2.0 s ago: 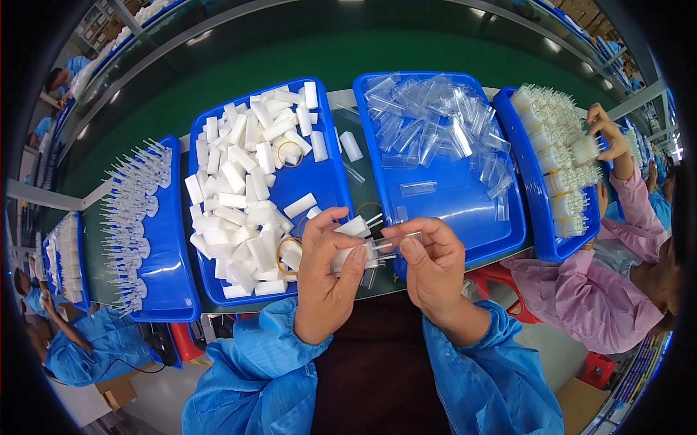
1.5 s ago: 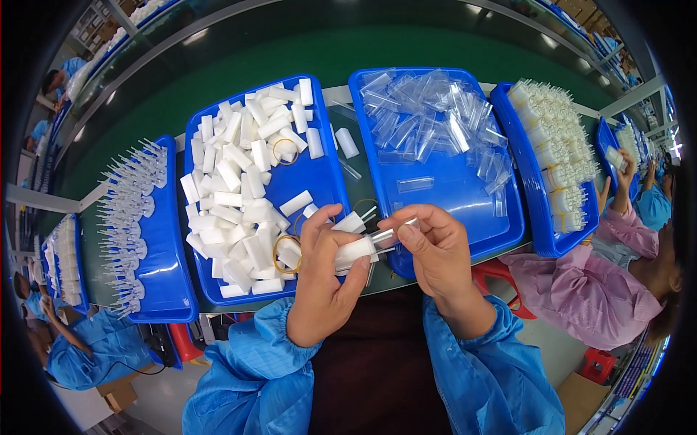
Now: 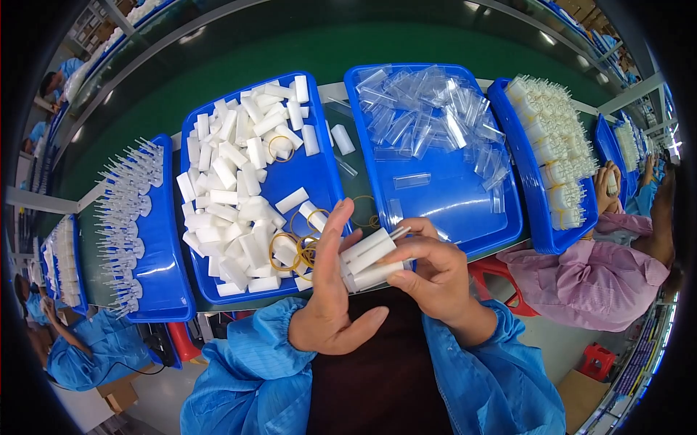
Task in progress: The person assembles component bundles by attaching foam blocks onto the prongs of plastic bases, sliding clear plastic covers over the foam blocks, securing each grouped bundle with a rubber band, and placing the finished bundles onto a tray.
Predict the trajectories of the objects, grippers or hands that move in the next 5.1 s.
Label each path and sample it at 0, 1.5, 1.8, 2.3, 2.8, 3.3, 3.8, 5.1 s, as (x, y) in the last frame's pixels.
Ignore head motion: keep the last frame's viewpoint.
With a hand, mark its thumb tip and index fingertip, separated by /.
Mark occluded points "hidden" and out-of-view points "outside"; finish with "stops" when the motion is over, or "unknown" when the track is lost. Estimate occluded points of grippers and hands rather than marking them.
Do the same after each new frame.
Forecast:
pronged base bundle with foam blocks: (368, 259) (360, 245) (357, 246) (355, 240) (352, 243) (347, 242) (352, 246) (369, 268)
clear plastic cover: hidden (428, 228) (412, 231) (401, 231) (397, 239) (390, 246) (393, 241) (369, 274)
left hand: (372, 299)/(348, 225) (367, 260)/(366, 240) (366, 259)/(364, 239) (363, 256)/(359, 235) (367, 258)/(362, 240) (355, 247)/(353, 241) (367, 259)/(359, 239) (375, 283)/(378, 258)
right hand: (385, 279)/(386, 257) (422, 235)/(436, 187) (406, 236)/(417, 200) (405, 233)/(402, 212) (398, 242)/(399, 223) (390, 252)/(396, 231) (392, 244)/(395, 226) (382, 305)/(383, 288)

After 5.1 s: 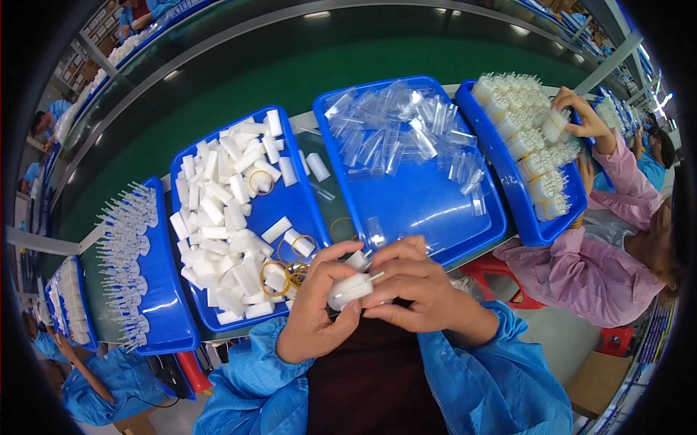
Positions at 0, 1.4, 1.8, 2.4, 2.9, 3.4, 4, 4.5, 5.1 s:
pronged base bundle with foam blocks: (351, 285) (346, 276) (345, 276) (343, 268) (342, 266) (333, 265) (332, 268) (335, 269) (347, 276)
clear plastic cover: hidden hidden hidden (439, 209) (383, 248) (375, 254) (370, 262) (372, 261) (355, 286)
left hand: (358, 298)/(357, 275) (353, 289)/(347, 270) (354, 289)/(349, 273) (352, 283)/(348, 265) (355, 282)/(350, 260) (352, 276)/(341, 260) (339, 272)/(337, 266) (349, 280)/(340, 264) (356, 297)/(321, 253)
right hand: (367, 319)/(365, 302) (423, 220)/(418, 189) (425, 225)/(422, 204) (442, 209)/(443, 170) (384, 247)/(378, 214) (385, 253)/(374, 231) (378, 264)/(373, 243) (380, 258)/(374, 235) (360, 290)/(362, 271)

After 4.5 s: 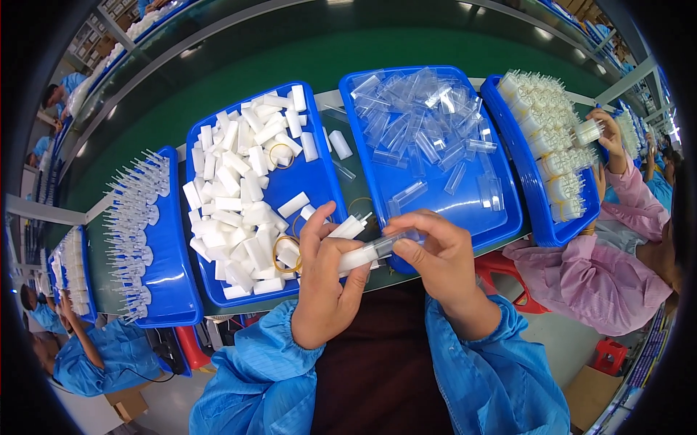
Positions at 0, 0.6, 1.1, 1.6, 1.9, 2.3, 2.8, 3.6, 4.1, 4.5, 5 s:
pronged base bundle with foam blocks: (352, 249) (364, 257) (369, 272) (357, 257) (355, 251) (357, 250) (354, 248) (349, 244) (351, 246) (352, 248) (358, 256)
clear plastic cover: (392, 243) (372, 268) (369, 278) hidden hidden hidden hidden hidden hidden hidden hidden
clear plastic cover: hidden hidden hidden hidden (427, 205) (414, 231) (395, 235) (388, 238) (389, 243) (386, 241) (364, 268)
left hand: (365, 261)/(357, 244) (371, 280)/(343, 229) (375, 291)/(379, 267) (364, 268)/(359, 245) (364, 262)/(359, 238) (367, 265)/(363, 243) (366, 263)/(360, 242) (362, 251)/(353, 242) (357, 249)/(356, 243) (365, 258)/(355, 240) (364, 283)/(335, 228)
right hand: (400, 241)/(396, 217) (377, 272)/(380, 253) (382, 311)/(387, 294) (417, 205)/(404, 189) (418, 201)/(416, 169) (416, 233)/(414, 196) (408, 230)/(390, 204) (404, 239)/(392, 221) (402, 245)/(393, 228) (404, 240)/(397, 222) (375, 269)/(379, 250)

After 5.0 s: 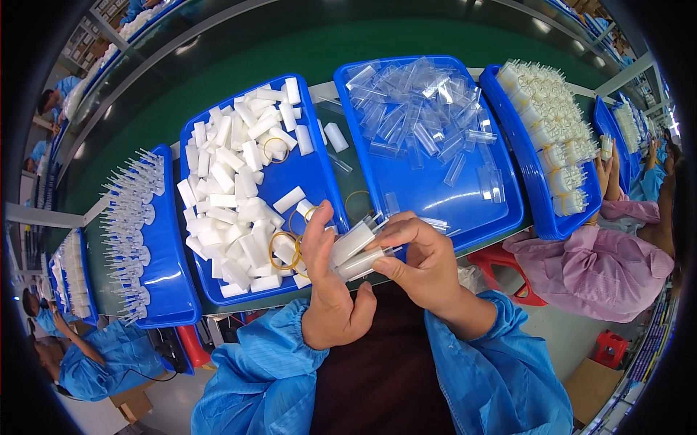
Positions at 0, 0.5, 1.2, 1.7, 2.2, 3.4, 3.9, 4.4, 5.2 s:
pronged base bundle with foam blocks: (355, 252) (348, 330) (256, 284) (300, 303) (323, 258) (391, 265) (396, 265) (402, 272) (453, 311)
yellow rubber band: hidden hidden (310, 251) (353, 255) (345, 307) (384, 269) (381, 276) hidden hidden
left hand: (362, 279)/(331, 224) (370, 371)/(383, 303) (294, 297)/(272, 270) (324, 343)/(328, 278) (356, 286)/(311, 191) (369, 246)/(364, 209) (367, 263)/(390, 217) (379, 261)/(349, 204) (410, 298)/(402, 234)
right hand: (373, 265)/(377, 246) (368, 357)/(357, 347) (321, 245)/(321, 239) (409, 212)/(372, 232) (419, 379)/(392, 383) (376, 301)/(386, 251) (381, 302)/(380, 258) (367, 285)/(369, 260) (450, 341)/(449, 318)

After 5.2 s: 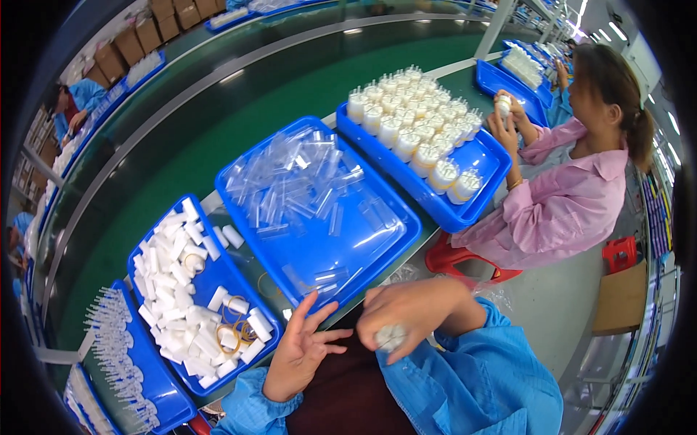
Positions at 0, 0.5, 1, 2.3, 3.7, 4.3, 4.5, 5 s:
pronged base bundle with foam blocks: (391, 337) (487, 170) (478, 180) hidden hidden hidden hidden hidden
pronged plastic base: hidden hidden hidden (119, 332) (262, 357) (268, 359) (266, 353) (268, 351)
white foam block: hidden hidden hidden hidden (269, 287) (293, 324) (278, 332) (278, 333)
left hand: (328, 343)/(311, 293) (328, 337)/(328, 308) (318, 345)/(322, 319) (134, 342)/(124, 330) (261, 365)/(256, 351) (269, 365)/(263, 349) (267, 358)/(261, 342) (261, 353)/(257, 335)
right hand: (395, 364)/(382, 346) (488, 152)/(489, 149) (509, 156)/(487, 151) (306, 273)/(295, 266) (268, 273)/(251, 262) (289, 308)/(283, 302) (285, 325)/(280, 319) (282, 339)/(272, 323)

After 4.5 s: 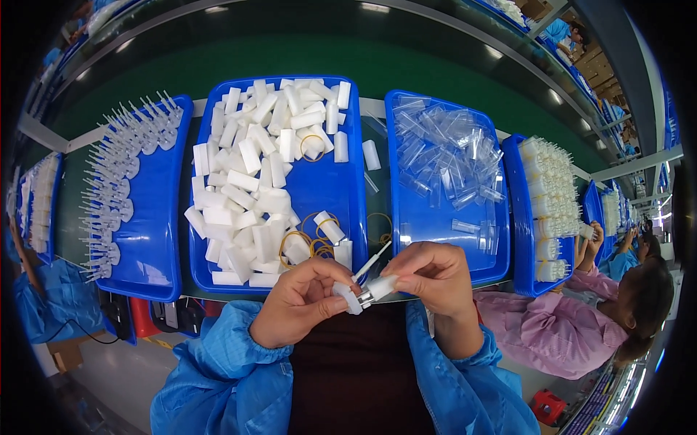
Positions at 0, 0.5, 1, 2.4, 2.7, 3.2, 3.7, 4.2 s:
pronged plastic base: (348, 298) (355, 297) (296, 301) (358, 308) (360, 310) (358, 308) (324, 296) (308, 310)
white foam block: (382, 286) (386, 287) (315, 273) (379, 291) (378, 295) (373, 298) (353, 302) (332, 318)
white foam block: hidden hidden hidden (417, 240) (405, 266) (383, 277) (352, 282) (338, 300)
left hand: (345, 303)/(352, 284) (344, 296)/(351, 274) (297, 315)/(294, 289) (353, 316)/(367, 307) (352, 321)/(367, 311) (349, 313)/(362, 302) (322, 301)/(324, 280) (297, 311)/(304, 291)
right hand: (397, 284)/(397, 275) (384, 295)/(386, 274) (337, 239)/(332, 210) (430, 221)/(407, 206) (411, 252)/(402, 231) (394, 271)/(399, 260) (359, 287)/(364, 275) (332, 320)/(324, 296)

